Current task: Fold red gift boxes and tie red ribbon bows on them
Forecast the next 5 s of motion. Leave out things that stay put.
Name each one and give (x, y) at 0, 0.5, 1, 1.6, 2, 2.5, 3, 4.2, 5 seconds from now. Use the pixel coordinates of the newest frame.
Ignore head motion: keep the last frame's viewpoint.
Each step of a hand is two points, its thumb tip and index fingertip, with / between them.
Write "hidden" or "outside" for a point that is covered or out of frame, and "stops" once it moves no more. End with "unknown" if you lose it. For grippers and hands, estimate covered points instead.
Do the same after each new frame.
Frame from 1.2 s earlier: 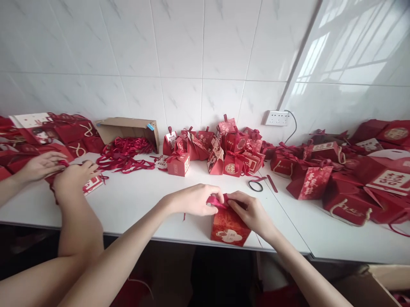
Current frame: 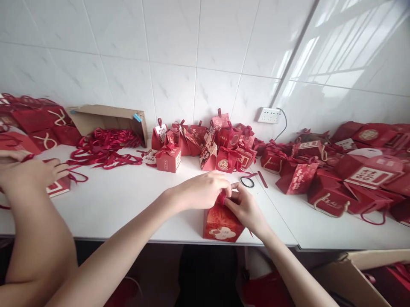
orange-red patterned gift box: (223, 223) (225, 222) (224, 222) (224, 224) (224, 224) (222, 222) (218, 222) (215, 217) (216, 219)
red satin ribbon: (222, 198) (221, 197) (222, 196) (223, 197) (224, 196) (224, 198) (221, 198) (218, 200) (217, 209)
left hand: (218, 189)/(229, 200) (225, 186)/(229, 192) (216, 194)/(218, 194) (223, 201)/(225, 202) (223, 197)/(221, 207) (220, 192)/(218, 207) (216, 191)/(216, 207) (208, 193)/(205, 211) (205, 201)/(204, 208)
right hand: (222, 197)/(228, 194) (224, 198)/(228, 191) (226, 196)/(233, 195) (228, 198)/(230, 198) (227, 198)/(231, 200) (229, 199)/(228, 201) (226, 200)/(223, 203) (229, 211)/(222, 208) (236, 218)/(225, 216)

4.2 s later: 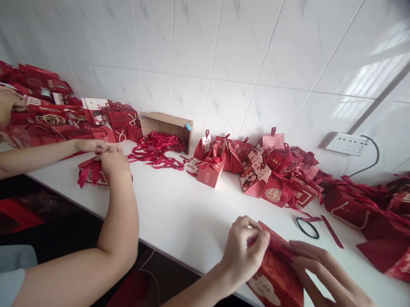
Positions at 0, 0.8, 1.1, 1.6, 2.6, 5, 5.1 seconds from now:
orange-red patterned gift box: (277, 273) (280, 279) (279, 279) (279, 283) (272, 277) (255, 263) (259, 261)
red satin ribbon: (282, 249) (283, 263) (283, 263) (279, 259) (273, 254) (262, 257) (263, 258)
left hand: (266, 232)/(261, 256) (263, 244)/(261, 252) (263, 250)/(258, 261) (271, 260)/(271, 266) (255, 246)/(242, 255) (246, 249)/(236, 255) (246, 249)/(235, 254)
right hand: (303, 275)/(288, 263) (318, 294)/(296, 281) (320, 297)/(304, 288) (291, 267)/(308, 294) (304, 270)/(303, 283) unknown

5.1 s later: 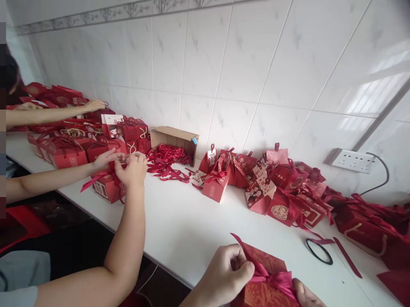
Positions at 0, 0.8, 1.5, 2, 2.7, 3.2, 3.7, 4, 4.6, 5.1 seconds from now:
orange-red patterned gift box: (266, 281) (263, 290) (267, 294) (270, 302) (263, 295) (271, 299) outside outside outside outside
red satin ribbon: (270, 278) (268, 276) (269, 275) (272, 278) (265, 271) (270, 275) (274, 277) (271, 278) stops
left hand: (253, 267)/(241, 273) (258, 251)/(252, 238) (264, 236)/(260, 234) (242, 226)/(239, 231) (263, 248)/(254, 246) (246, 255)/(227, 266) (259, 277)/(241, 283) (255, 276)/(237, 282) (219, 232)/(219, 239) (236, 257)/(236, 257)

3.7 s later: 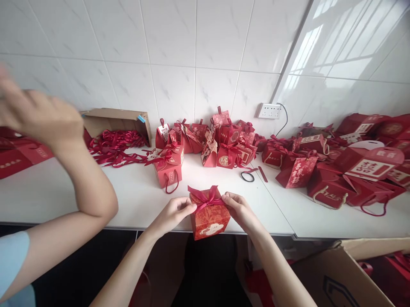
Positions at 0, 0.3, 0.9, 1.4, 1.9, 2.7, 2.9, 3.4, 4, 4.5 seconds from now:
orange-red patterned gift box: (209, 215) (211, 216) (211, 212) (211, 212) (215, 206) (218, 206) (217, 205) (218, 205) (218, 208) (217, 208)
red satin ribbon: (208, 201) (208, 203) (209, 204) (209, 204) (218, 196) stops
left hand: (197, 204)/(187, 214) (195, 205)/(186, 215) (169, 190)/(172, 195) (182, 200)/(185, 201) (204, 200)/(209, 197) (216, 194)/(217, 196) stops
right hand: (223, 195)/(230, 206) (223, 196)/(230, 207) (246, 198)/(254, 186) (244, 202)/(247, 191) (211, 218)/(202, 207) (221, 223)/(210, 219) (220, 225)/(209, 221) (216, 228)/(207, 226) (246, 192)/(242, 207) (241, 206)/(249, 220)

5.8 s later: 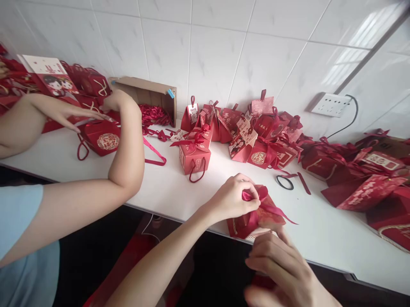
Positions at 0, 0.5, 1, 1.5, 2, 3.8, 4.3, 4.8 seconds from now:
orange-red patterned gift box: (258, 215) (254, 214) (249, 213) (252, 215) (251, 215) (231, 185) (264, 192) (257, 196)
red satin ribbon: (261, 205) (252, 202) (245, 199) (248, 206) (245, 200) hidden hidden hidden
left hand: (259, 203)/(258, 204) (245, 190)/(232, 202) (236, 188)/(230, 201) (230, 193)/(226, 204) (242, 192)/(235, 199) unknown
right hand: (264, 278)/(258, 269) (256, 178)/(274, 196) (270, 194)/(268, 208) (268, 199)/(263, 205) (254, 228)/(270, 189) (248, 185)/(231, 180) (278, 190)/(252, 178) (261, 198)/(232, 190)

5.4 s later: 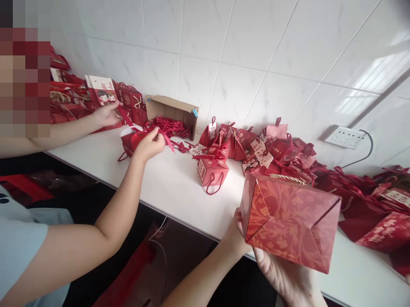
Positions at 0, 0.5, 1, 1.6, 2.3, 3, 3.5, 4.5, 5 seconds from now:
orange-red patterned gift box: (290, 220) (257, 215) (316, 228) outside hidden hidden hidden outside hidden
red satin ribbon: hidden (266, 213) (311, 226) outside hidden hidden hidden hidden hidden
left hand: (157, 130)/(157, 133) (142, 94)/(147, 100) (235, 186)/(239, 192) outside (314, 263)/(350, 273) (313, 258)/(346, 271) (312, 256)/(344, 269) (304, 258)/(342, 270) (339, 297)/(361, 283)
right hand: (291, 223)/(258, 208) (255, 239)/(286, 208) (304, 245)/(363, 228) outside unknown

